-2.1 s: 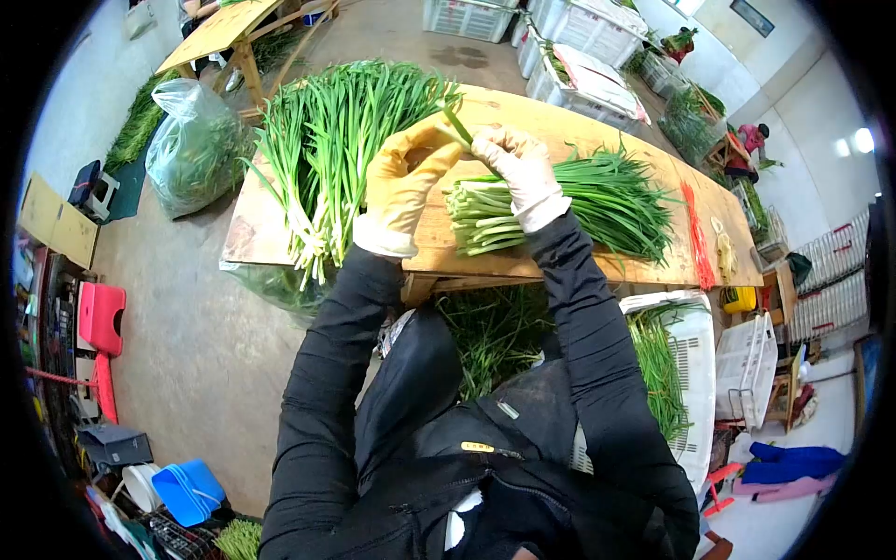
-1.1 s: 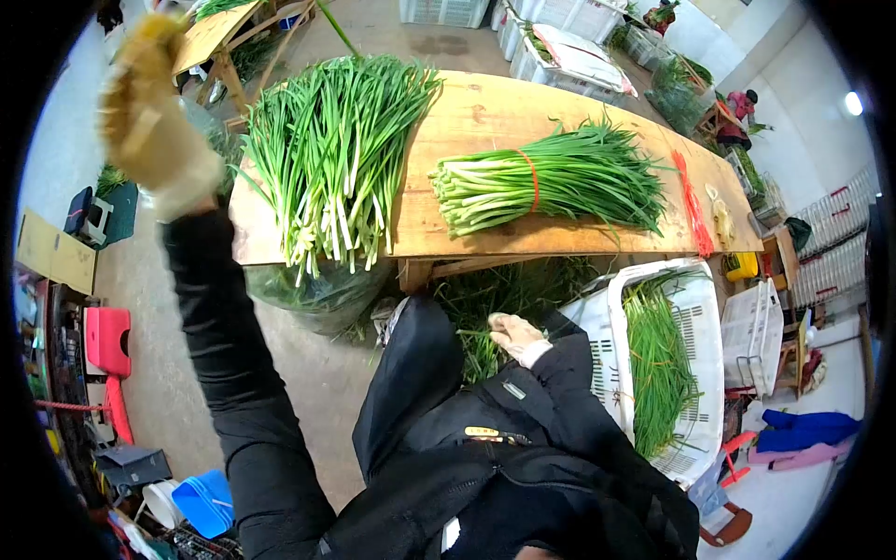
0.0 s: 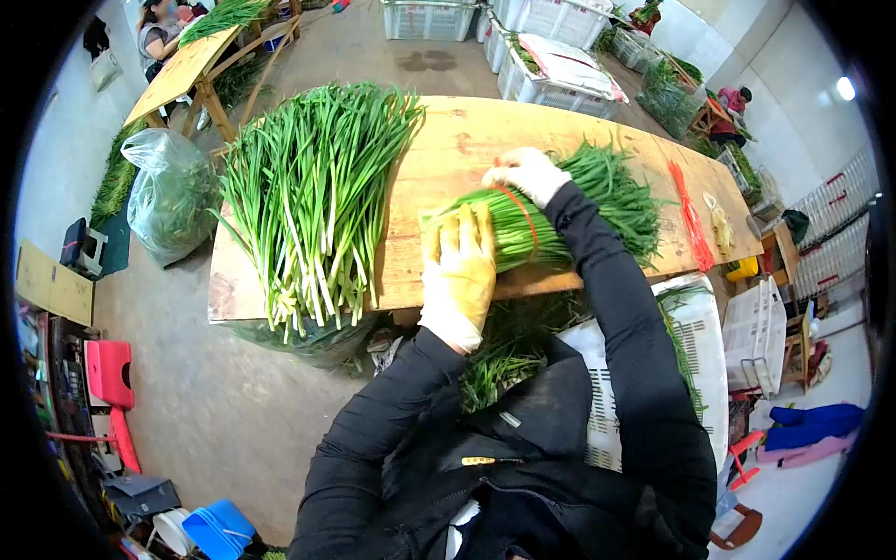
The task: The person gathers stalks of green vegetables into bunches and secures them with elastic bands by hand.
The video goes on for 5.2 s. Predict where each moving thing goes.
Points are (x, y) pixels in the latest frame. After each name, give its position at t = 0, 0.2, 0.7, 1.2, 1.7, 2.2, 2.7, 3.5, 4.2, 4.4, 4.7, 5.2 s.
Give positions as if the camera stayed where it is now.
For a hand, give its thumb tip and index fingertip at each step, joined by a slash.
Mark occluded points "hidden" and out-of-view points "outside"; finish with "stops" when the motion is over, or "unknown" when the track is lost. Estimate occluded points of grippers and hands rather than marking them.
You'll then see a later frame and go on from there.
chive bundle tied with red band: (539, 221) (548, 215) (567, 232) (576, 236) (577, 235) (592, 230) (618, 243) (647, 248) (680, 290) (738, 351) (790, 479) outside
left hand: (474, 252)/(475, 207) (481, 271)/(485, 231) (522, 271)/(507, 195) (529, 246)/(515, 194) (535, 245)/(536, 220) (508, 234)/(505, 188) (526, 244)/(531, 214) (535, 259)/(556, 203) (616, 317)/(619, 284) (652, 324)/(657, 290) (760, 483)/(774, 459) outside/(694, 540)
right hand: (490, 180)/(495, 179) (524, 177)/(520, 177) (536, 204)/(537, 201) (530, 215)/(536, 214) (534, 224)/(536, 221) (534, 219)/(530, 227) (555, 232)/(548, 235) (580, 294)/(562, 289) (601, 324)/(583, 320) (707, 368)/(685, 349) (773, 518)/(783, 489) outside

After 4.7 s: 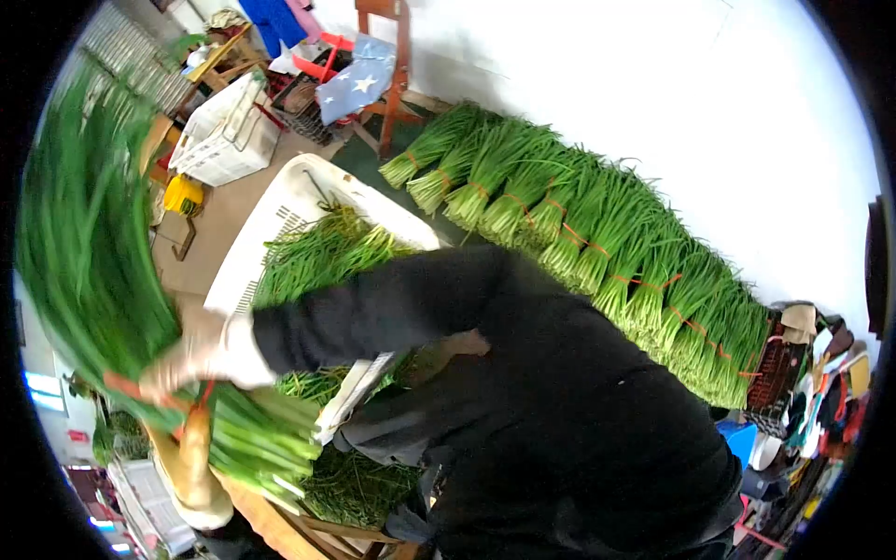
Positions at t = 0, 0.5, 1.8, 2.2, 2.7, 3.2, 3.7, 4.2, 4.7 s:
chive bundle tied with red band: (133, 315) (573, 131) hidden hidden hidden hidden hidden hidden hidden
red tying band: hidden hidden hidden hidden (193, 338) (230, 520) outside stops
left hand: (190, 425)/(163, 379) (396, 363)/(336, 291) outside outside outside/(349, 555) outside outside outside outside
right hand: (154, 400)/(141, 349) (600, 124)/(597, 111) (208, 368)/(215, 362) (197, 378)/(193, 365) (213, 327)/(215, 319) (274, 548)/(283, 559) outside outside outside

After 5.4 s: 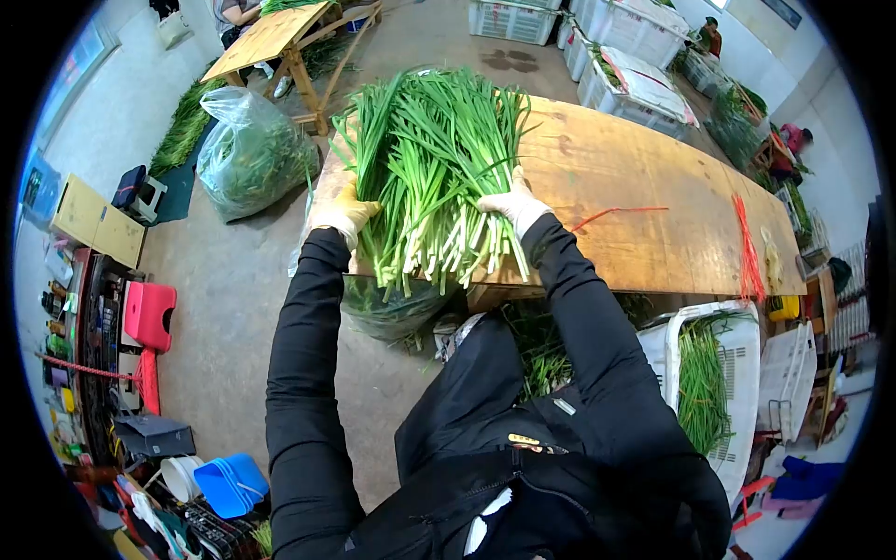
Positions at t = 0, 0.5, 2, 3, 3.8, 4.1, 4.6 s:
pile of loose chives: (431, 175) (412, 171) (429, 161) stops
small bunch of chives: hidden (506, 164) (775, 202) (703, 122) (724, 296) (744, 326) (744, 315)
left hand: (378, 204)/(369, 184) (428, 211)/(389, 154) (805, 218)/(799, 190) (755, 192)/(751, 157) (745, 241)/(734, 232) (721, 365)/(715, 366) (737, 354)/(735, 347)
right hand: (478, 206)/(521, 167) (519, 194)/(510, 190) (730, 219)/(743, 188) (648, 244)/(662, 225) (692, 335)/(677, 320) (708, 374)/(700, 374) (685, 421)/(672, 390)

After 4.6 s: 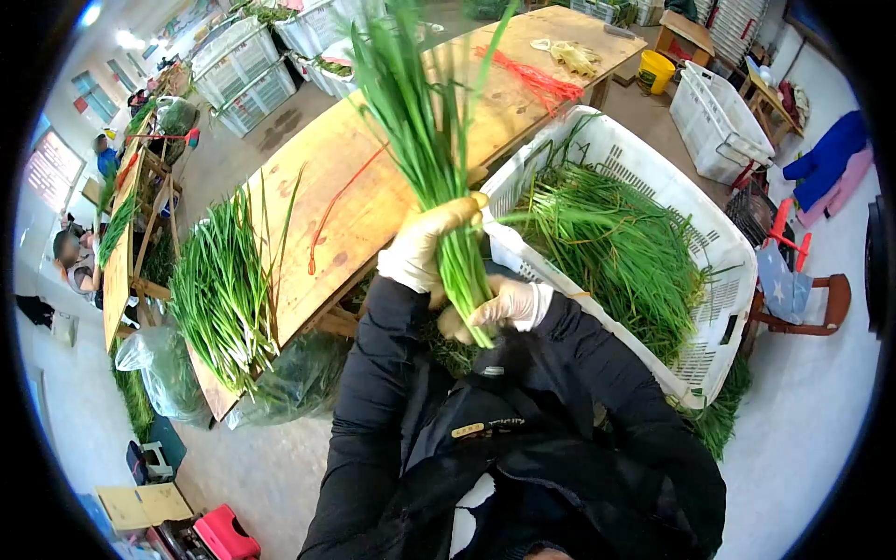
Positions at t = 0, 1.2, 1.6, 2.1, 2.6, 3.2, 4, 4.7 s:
red tying band: (339, 196) (339, 196) (339, 196) (339, 196) (339, 196) (339, 196) (339, 196) (367, 190)
small bunch of chives: (431, 168) (457, 175) (412, 335) (579, 281) (456, 309) (212, 187) (274, 165) (284, 161)
left hand: (467, 205)/(477, 195) (388, 152)/(376, 111) (412, 240)/(415, 229) (390, 349)/(381, 337) (568, 321)/(551, 269) (280, 50)/(267, 37) (361, 186)/(355, 171) (361, 198)/(340, 165)
right hand: (473, 320)/(443, 301) (507, 310)/(504, 320) (555, 386)/(553, 397) (641, 397)/(637, 409) (524, 323)/(522, 316) (382, 206)/(391, 145) (359, 229)/(370, 209) (391, 174)/(382, 168)

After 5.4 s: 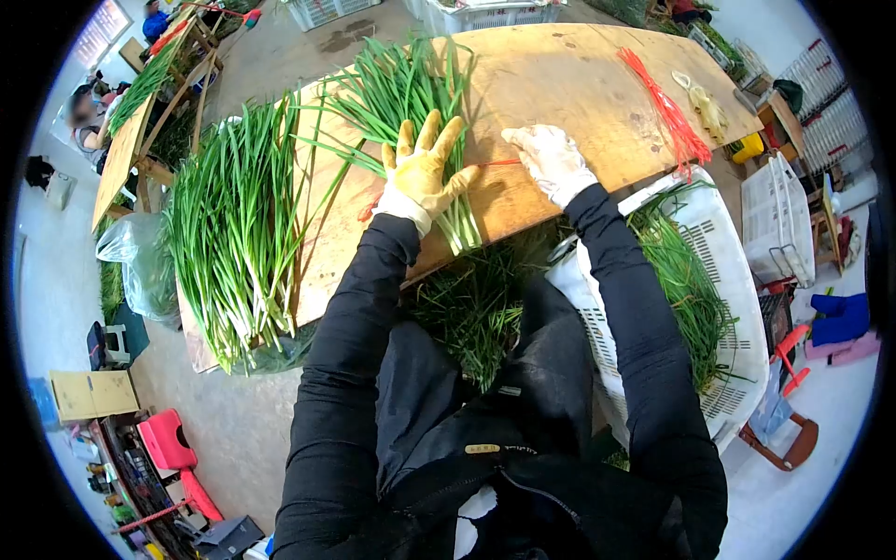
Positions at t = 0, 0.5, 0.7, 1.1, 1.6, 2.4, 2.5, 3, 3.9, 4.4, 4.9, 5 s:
pile of loose chives: (238, 231) (238, 231) (238, 231) (221, 250) (201, 249) (111, 417) stops
red tying band: (476, 165) (401, 215) stops
small bunch of chives: (417, 129) (395, 137) (388, 143) (354, 155) stops
thick bunch of chives: hidden hidden hidden hidden hidden (262, 182) (250, 179) (109, 142) (102, 225) (116, 232) (128, 211) (117, 206)
left hand: (472, 173)/(457, 124) (361, 260)/(352, 224) (295, 332)/(284, 307) (197, 299)/(176, 287) (215, 294)/(197, 275) (267, 302)/(251, 236) (289, 286)/(286, 203) (102, 176)/(107, 109) (138, 219)/(135, 196) (131, 266)/(142, 221) (116, 269)/(110, 228) (107, 229)/(112, 192)
right hand: (523, 151)/(510, 138) (433, 211)/(451, 142) (424, 221)/(444, 148) (278, 251)/(287, 223) (228, 285)/(252, 236) (287, 262)/(286, 209) (291, 280)/(291, 183) (155, 250)/(139, 70) (252, 308)/(228, 186) (259, 300)/(245, 274) (272, 281)/(272, 258) (265, 305)/(269, 272)

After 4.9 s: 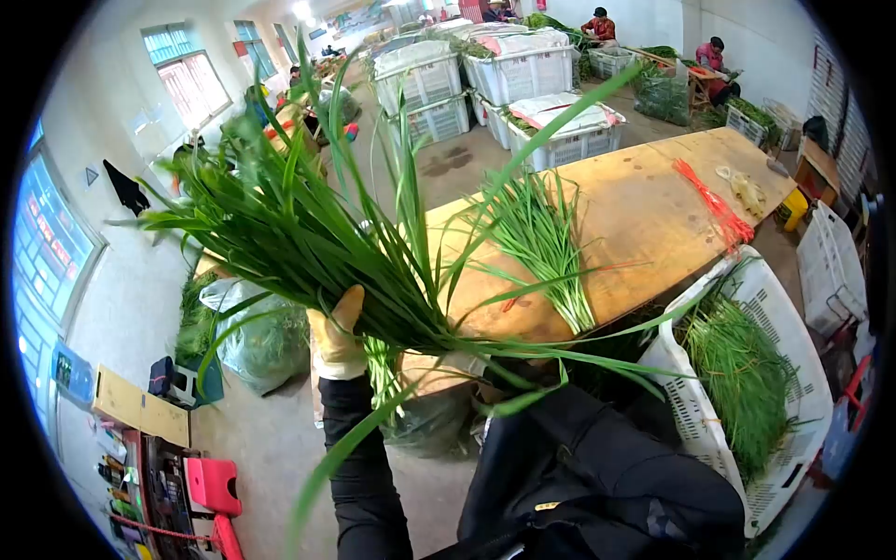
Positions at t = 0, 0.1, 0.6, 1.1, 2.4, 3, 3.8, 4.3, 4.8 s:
thick bunch of chives: (322, 259) (324, 249) (421, 305) (428, 312) (362, 238) (411, 308) (418, 341) (422, 339) (420, 324)
left hand: (342, 287)/(328, 260) (336, 257)/(326, 236) (405, 371)/(392, 350) (432, 372)/(438, 365) (433, 295)/(416, 267) (433, 329)/(451, 325) (460, 384)/(483, 355) (464, 383)/(487, 361) (479, 357)/(490, 345)
right hand: (425, 349)/(423, 334) (432, 359)/(433, 337) (448, 355)/(441, 361) (462, 350)/(449, 359) (437, 341)/(439, 290) (459, 365)/(471, 362) (485, 392)/(496, 379) (486, 395)/(496, 390) (487, 400)/(495, 327)

